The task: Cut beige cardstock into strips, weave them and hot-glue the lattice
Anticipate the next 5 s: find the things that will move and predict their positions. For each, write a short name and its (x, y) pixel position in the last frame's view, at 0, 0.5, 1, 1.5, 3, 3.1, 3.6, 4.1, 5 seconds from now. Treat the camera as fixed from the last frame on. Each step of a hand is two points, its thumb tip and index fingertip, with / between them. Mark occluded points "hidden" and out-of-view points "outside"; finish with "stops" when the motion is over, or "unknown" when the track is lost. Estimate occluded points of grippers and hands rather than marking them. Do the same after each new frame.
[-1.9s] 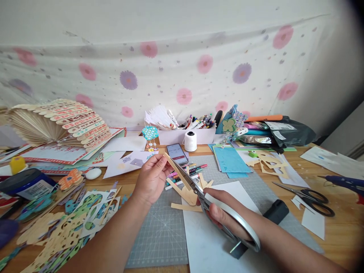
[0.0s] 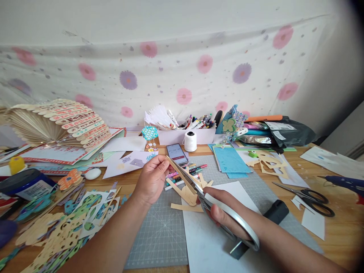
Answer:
large silver scissors: (203, 199) (204, 199) (203, 198) (219, 180) (215, 176) (215, 176) (213, 191) stops
long beige cardstock strip: (179, 173) (181, 173) (182, 176) (187, 175) (193, 217) stops
beige cardstock strip: (186, 208) (186, 208) (186, 208) (186, 208) (179, 164) (172, 160) (155, 155) (157, 155) (162, 156)
left hand: (172, 161)/(170, 165) (173, 161)/(171, 166) (177, 163)/(174, 169) (175, 161)/(173, 165) (180, 165)/(179, 163) (173, 161)/(172, 160) (155, 152)/(156, 152) (157, 153)/(156, 152) (164, 155)/(163, 154)
right hand: (210, 208)/(197, 207) (213, 210)/(198, 207) (212, 209)/(199, 209) (217, 187)/(206, 182) (206, 189)/(206, 181) (206, 192)/(208, 181) (205, 209)/(210, 192) (205, 209)/(209, 192) (202, 211)/(209, 196)

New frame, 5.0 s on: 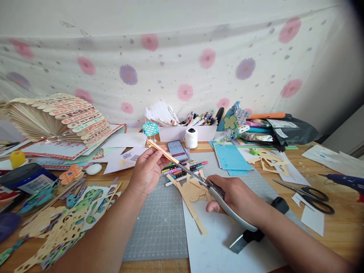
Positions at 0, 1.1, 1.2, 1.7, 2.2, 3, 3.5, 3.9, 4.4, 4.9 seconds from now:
large silver scissors: (212, 189) (210, 189) (210, 189) (209, 190) (208, 191) (206, 195) stops
beige cardstock strip: (163, 152) (165, 152) (165, 152) (164, 152) (164, 154) (165, 156) (164, 156) (165, 158) (167, 159) (169, 161)
left hand: (165, 150)/(164, 150) (169, 152)/(169, 154) (169, 151)/(169, 154) (172, 153)/(171, 156) (172, 158)/(170, 158) (172, 158)/(169, 162) (170, 158)/(169, 162) (171, 160)/(168, 164) (173, 161)/(171, 165) (173, 163)/(172, 166)
right hand: (203, 206)/(209, 192) (209, 207)/(207, 197) (208, 206)/(207, 198) (207, 207)/(207, 200) (210, 204)/(207, 204) (209, 206)/(203, 205) (202, 207)/(199, 203) stops

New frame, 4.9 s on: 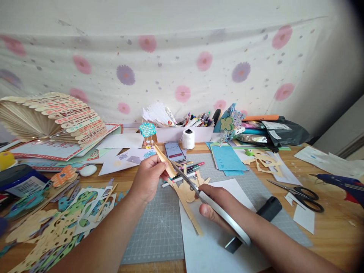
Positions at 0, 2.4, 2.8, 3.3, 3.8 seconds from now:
large silver scissors: (200, 194) (210, 186) (210, 183) (210, 188) (209, 190)
beige cardstock strip: (166, 162) (170, 147) (175, 152) (175, 163) (174, 166)
right hand: (198, 208)/(196, 204) (208, 198)/(200, 193) (205, 197)/(203, 190) (210, 201)/(206, 203) (209, 205)/(208, 204)

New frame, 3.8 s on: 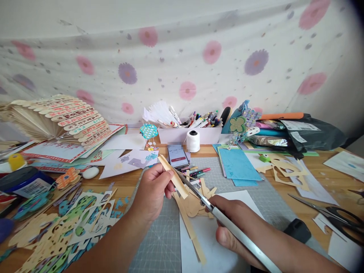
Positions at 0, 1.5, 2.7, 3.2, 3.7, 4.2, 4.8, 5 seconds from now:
large silver scissors: (214, 211) (214, 209) (217, 206) stops
beige cardstock strip: (173, 177) (176, 182) (180, 190) (183, 192) (183, 192) (184, 195) stops
narrow beige cardstock offcut: hidden hidden (188, 179) (190, 178) (190, 179) (194, 181) stops
left hand: (176, 172)/(172, 179) (176, 175)/(175, 183) (176, 179)/(177, 188) (178, 180)/(174, 194) (178, 182)/(173, 196) stops
right hand: (212, 236)/(213, 228) (207, 233)/(210, 218) (203, 235)/(213, 201) (203, 235)/(213, 203) (203, 233)/(214, 203) (204, 230)/(214, 203) (203, 227)/(213, 199) (205, 218)/(213, 196)

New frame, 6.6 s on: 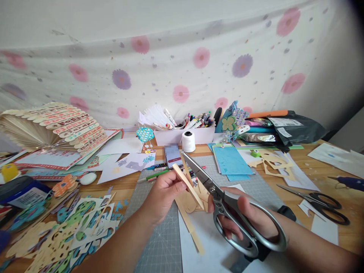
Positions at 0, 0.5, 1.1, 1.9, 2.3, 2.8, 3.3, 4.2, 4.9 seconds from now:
large silver scissors: (219, 197) (223, 182) (214, 202) (214, 200) (211, 202) (211, 202) (211, 203) (209, 207) (208, 207)
beige cardstock strip: (188, 186) (188, 195) (157, 158) (156, 159) (158, 160) (157, 159) (157, 160) (160, 162) (163, 164)
narrow beige cardstock offcut: (198, 172) (202, 179) stops
left hand: (189, 182)/(192, 182) (192, 193)/(187, 195) (159, 158)/(156, 161) (158, 157)/(157, 158) (156, 158)/(161, 160) (166, 160)/(165, 163) (166, 160)/(164, 164) (170, 163)/(168, 167) (172, 167)/(171, 169)
right hand: (241, 197)/(211, 214) (252, 188)/(211, 198) (233, 194)/(207, 221) (232, 191)/(206, 220) (231, 196)/(205, 220) (230, 197)/(205, 220) (229, 201)/(206, 221) (225, 213)/(205, 222) (224, 214)/(203, 224)

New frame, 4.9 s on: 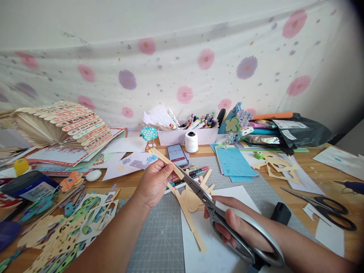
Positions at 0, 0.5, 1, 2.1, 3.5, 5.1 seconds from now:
beige cardstock strip: (168, 162) (168, 163) (170, 164) (174, 167) (178, 170) (181, 172)
left hand: (177, 165)/(176, 168) (178, 167)/(178, 170) (180, 168)/(180, 170) (171, 161)/(169, 164) (178, 166)/(176, 168) (174, 162)/(171, 167)
right hand: (228, 212)/(206, 222) (224, 213)/(206, 220) (226, 216)/(207, 221) (222, 217)/(208, 219) stops

